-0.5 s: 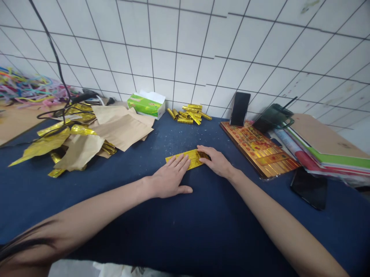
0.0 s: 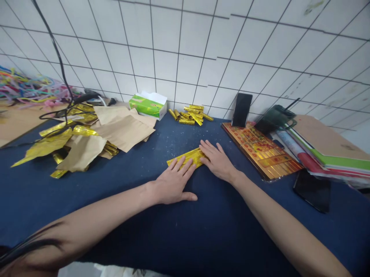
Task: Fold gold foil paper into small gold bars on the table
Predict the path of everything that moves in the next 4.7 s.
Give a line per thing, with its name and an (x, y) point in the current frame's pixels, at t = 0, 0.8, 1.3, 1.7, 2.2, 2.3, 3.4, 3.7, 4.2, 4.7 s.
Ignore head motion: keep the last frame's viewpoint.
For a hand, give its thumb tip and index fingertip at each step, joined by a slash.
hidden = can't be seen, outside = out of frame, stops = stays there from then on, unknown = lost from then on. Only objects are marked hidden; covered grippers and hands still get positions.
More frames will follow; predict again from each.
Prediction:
right hand: (199, 160)/(195, 148) (196, 170)/(196, 150) unknown

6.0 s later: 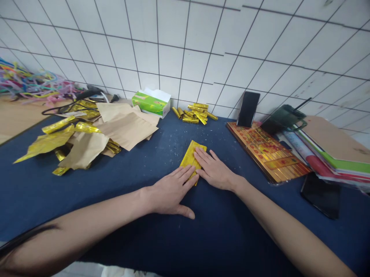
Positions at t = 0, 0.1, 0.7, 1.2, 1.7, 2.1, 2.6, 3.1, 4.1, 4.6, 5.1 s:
right hand: (196, 170)/(193, 155) (196, 170)/(193, 155) (197, 168)/(193, 151) (197, 167)/(193, 151) (199, 163)/(196, 147) (205, 148)/(206, 138) (182, 177)/(176, 157) (187, 150)/(184, 138) stops

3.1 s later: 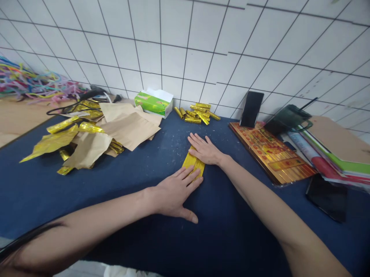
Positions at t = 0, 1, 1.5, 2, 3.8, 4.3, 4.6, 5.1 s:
left hand: (199, 225)/(204, 179) (197, 187)/(202, 161) (194, 207)/(209, 171) (191, 229)/(205, 182) (196, 205)/(204, 165) (211, 161)/(217, 133) (217, 171)/(220, 136) (206, 215)/(212, 173)

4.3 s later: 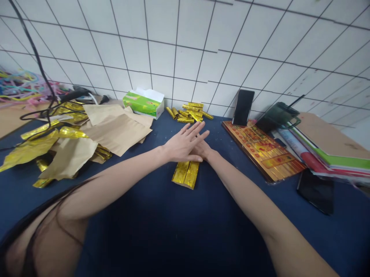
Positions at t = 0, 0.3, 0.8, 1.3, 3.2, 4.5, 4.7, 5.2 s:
left hand: (204, 163)/(210, 134) (212, 172)/(213, 137) (201, 221)/(206, 175) (194, 250)/(201, 188) (206, 171)/(208, 138) (195, 239)/(200, 183) (193, 237)/(197, 183) (196, 239)/(203, 182)

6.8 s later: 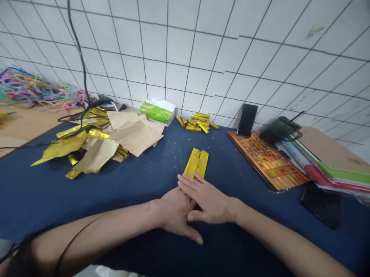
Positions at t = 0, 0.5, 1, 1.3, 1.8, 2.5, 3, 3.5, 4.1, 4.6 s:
left hand: (206, 244)/(212, 194) (205, 243)/(207, 189) (206, 187)/(204, 150) (206, 166)/(207, 137) (197, 211)/(205, 177) (197, 226)/(202, 181) (203, 214)/(200, 183) (192, 201)/(199, 179) (185, 189)/(199, 179) (186, 175)/(195, 173)
right hand: (189, 216)/(178, 180) (191, 160)/(187, 147) (193, 154)/(188, 144) (194, 157)/(188, 147) (192, 153)/(189, 142) (206, 176)/(199, 173) (205, 186)/(197, 183) (206, 191)/(197, 185) (203, 183)/(197, 184) (202, 177)/(203, 183)

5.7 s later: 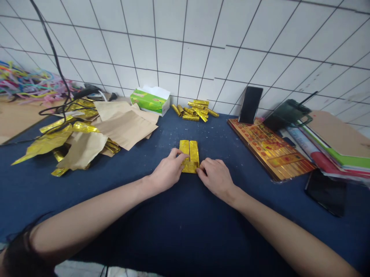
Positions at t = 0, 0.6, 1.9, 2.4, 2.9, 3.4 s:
folded gold foil paper: (188, 156) (189, 156) (183, 159) (182, 166) (181, 164) (183, 162)
left hand: (181, 166)/(189, 157) (180, 166)/(188, 155) (190, 188)/(195, 172) (196, 215)/(200, 177) (195, 226)/(198, 180) (209, 202)/(204, 168)
right hand: (199, 168)/(202, 173) (201, 168)/(200, 169) (200, 169)/(200, 166) (204, 164)/(196, 159) (194, 179)/(189, 164) (200, 164)/(190, 155)

